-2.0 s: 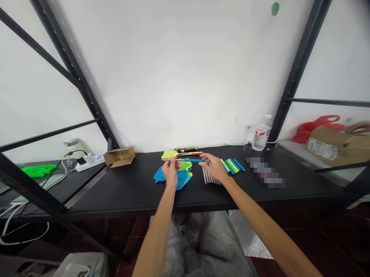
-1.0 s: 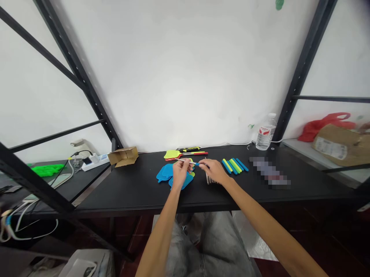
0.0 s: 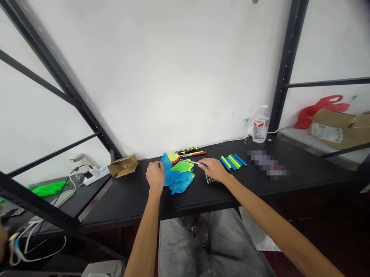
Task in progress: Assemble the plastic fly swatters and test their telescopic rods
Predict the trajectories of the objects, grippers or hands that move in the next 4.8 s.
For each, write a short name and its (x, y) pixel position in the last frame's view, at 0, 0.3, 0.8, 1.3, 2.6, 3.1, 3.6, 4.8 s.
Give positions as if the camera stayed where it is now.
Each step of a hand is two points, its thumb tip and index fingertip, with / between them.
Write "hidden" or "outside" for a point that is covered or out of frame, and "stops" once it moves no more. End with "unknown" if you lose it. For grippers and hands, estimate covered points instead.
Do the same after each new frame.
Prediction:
telescopic rod with blue handle: (198, 163) (198, 163) (198, 164) (197, 164) (190, 159) (189, 161) (189, 154) (189, 157)
blue swatter head: (166, 167) (164, 156) (168, 158) (168, 158) (161, 159) (162, 160) (171, 158) (168, 160)
left hand: (163, 164)/(163, 166) (169, 160)/(167, 163) (173, 163)/(170, 164) (174, 164)/(170, 162) (168, 163)/(167, 165) (169, 165)/(170, 166) (166, 172)/(167, 171) (173, 175)/(170, 172)
right hand: (199, 164)/(198, 164) (199, 164)/(198, 164) (199, 164)/(198, 164) (200, 164)/(198, 164) (201, 162)/(199, 157) (204, 161)/(201, 160) (202, 150)/(201, 149) (216, 165)/(220, 166)

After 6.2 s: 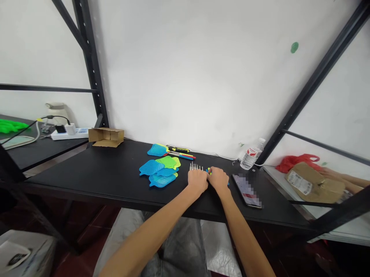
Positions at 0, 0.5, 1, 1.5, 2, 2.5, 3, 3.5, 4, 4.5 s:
silver telescopic rod: hidden hidden hidden (194, 161) (178, 154) (171, 154) (173, 156) (174, 158) (170, 156) (169, 155)
blue plastic handle: hidden hidden (207, 168) (207, 169) (204, 166) (193, 164) (190, 166) (191, 168) (192, 167) (190, 166)
left hand: (204, 180)/(203, 179) (206, 180)/(205, 179) (205, 178)/(203, 176) (194, 164)/(191, 169) (183, 158)/(175, 148) (180, 158)/(161, 144) (182, 161)/(161, 145) (183, 161)/(161, 146) (178, 157)/(156, 146) (178, 156)/(155, 146)
right hand: (207, 173)/(209, 173) (211, 174)/(209, 175) (208, 170)/(208, 173) (208, 168)/(209, 171) (204, 167)/(206, 168) (194, 163)/(192, 162) (191, 168)/(188, 165) stops

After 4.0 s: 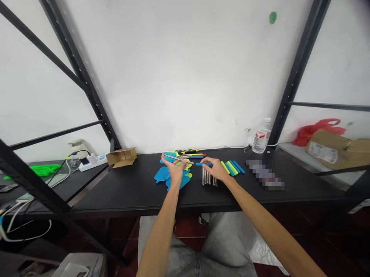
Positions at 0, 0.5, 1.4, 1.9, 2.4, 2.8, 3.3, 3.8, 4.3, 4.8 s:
silver telescopic rod: (180, 159) (179, 159) (182, 158) (186, 157) stops
blue plastic handle: (203, 165) (201, 165) (203, 165) (208, 159) (209, 156) (209, 157) (205, 160) (204, 161) (200, 159) (200, 159)
left hand: (187, 158)/(165, 154) (187, 158)/(164, 154) (188, 158)/(168, 153) (181, 157)/(172, 154) (181, 157)/(175, 156) (181, 157)/(178, 158) (179, 156)/(181, 156) (184, 157)/(187, 157) (179, 156)/(182, 157) (181, 157)/(184, 158)
right hand: (204, 165)/(201, 165) (202, 165)/(200, 165) (202, 164)/(201, 164) (206, 157)/(206, 156) (213, 152)/(213, 152) (212, 154)/(210, 156) (208, 158)/(208, 166) (205, 160)/(205, 164) (206, 160)/(205, 159) (208, 160)/(205, 161)

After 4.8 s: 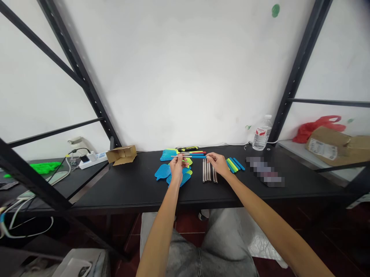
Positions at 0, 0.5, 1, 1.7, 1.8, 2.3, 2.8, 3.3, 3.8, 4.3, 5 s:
silver telescopic rod: (188, 156) (190, 158) (195, 157) (195, 156) (196, 156) (196, 156) (196, 156) stops
blue plastic handle: (201, 156) (204, 160) (207, 161) (207, 160) (208, 160) (208, 159) (209, 160) stops
blue swatter head: (163, 172) (163, 172) (163, 172) (172, 163) (173, 162) (175, 148) (171, 153) (170, 154) (171, 154) (173, 153) (175, 153)
left hand: (182, 154)/(184, 155) (188, 155)/(190, 155) (179, 164)/(167, 157) (172, 164)/(166, 163) (169, 162)/(166, 163) (168, 152)/(167, 154) (170, 156)/(163, 153) (170, 157)/(163, 152) (170, 157)/(161, 151) (171, 157)/(163, 150) (174, 157)/(165, 149)

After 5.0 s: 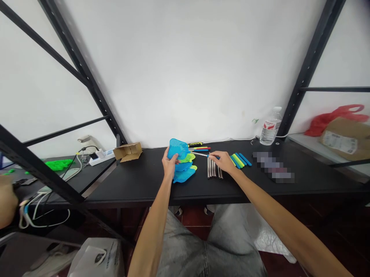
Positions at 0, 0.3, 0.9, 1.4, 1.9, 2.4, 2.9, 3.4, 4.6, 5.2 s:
silver telescopic rod: (201, 155) (202, 154) (189, 150) stops
blue plastic handle: (215, 157) (215, 157) (204, 149) (203, 149) stops
blue swatter head: (179, 148) (178, 149) (169, 150) (173, 152) stops
yellow plastic handle: hidden hidden hidden hidden hidden hidden (229, 159) (227, 157) (218, 153) (220, 156)
left hand: (177, 153)/(169, 145) (178, 153)/(169, 146) (168, 152)/(159, 152) (172, 153)/(167, 150) (177, 156)/(176, 154) (188, 161)/(186, 159) (186, 161)/(185, 160) (185, 161)/(185, 160) (185, 160)/(185, 160) (184, 157)/(185, 157)
right hand: (210, 156)/(208, 157) (209, 156)/(208, 157) (212, 151)/(211, 146) (213, 151)/(211, 147) (212, 154)/(210, 155) (222, 153)/(219, 153) (234, 155)/(232, 155) (228, 157)/(230, 155) (219, 154)/(218, 149) (221, 157)/(221, 152)

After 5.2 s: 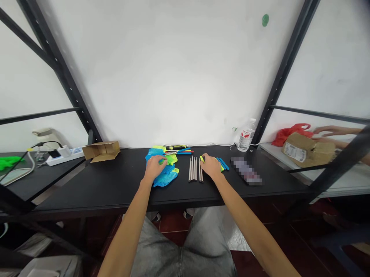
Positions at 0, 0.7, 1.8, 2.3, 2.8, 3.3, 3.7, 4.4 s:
blue plastic handle: hidden (216, 167) (204, 171) (204, 171) (204, 171) hidden hidden hidden
green plastic handle: (217, 164) (217, 164) (213, 160) (203, 157) (192, 154) (186, 157) stops
silver telescopic rod: hidden (190, 167) (191, 164) (191, 164) (181, 157) (162, 152) (165, 154) (168, 154)
left hand: (166, 160)/(167, 160) (189, 170)/(187, 171) (190, 171)/(187, 168) (191, 171)/(187, 167) (183, 159)/(182, 164) (168, 154)/(167, 152) (169, 153)/(166, 153) (173, 154)/(170, 154)
right hand: (203, 161)/(203, 157) (221, 163)/(219, 163) (216, 162)/(220, 160) (207, 158)/(206, 156) (195, 155)/(194, 153) (190, 158)/(187, 155) (187, 160)/(184, 158) (187, 160)/(183, 158)

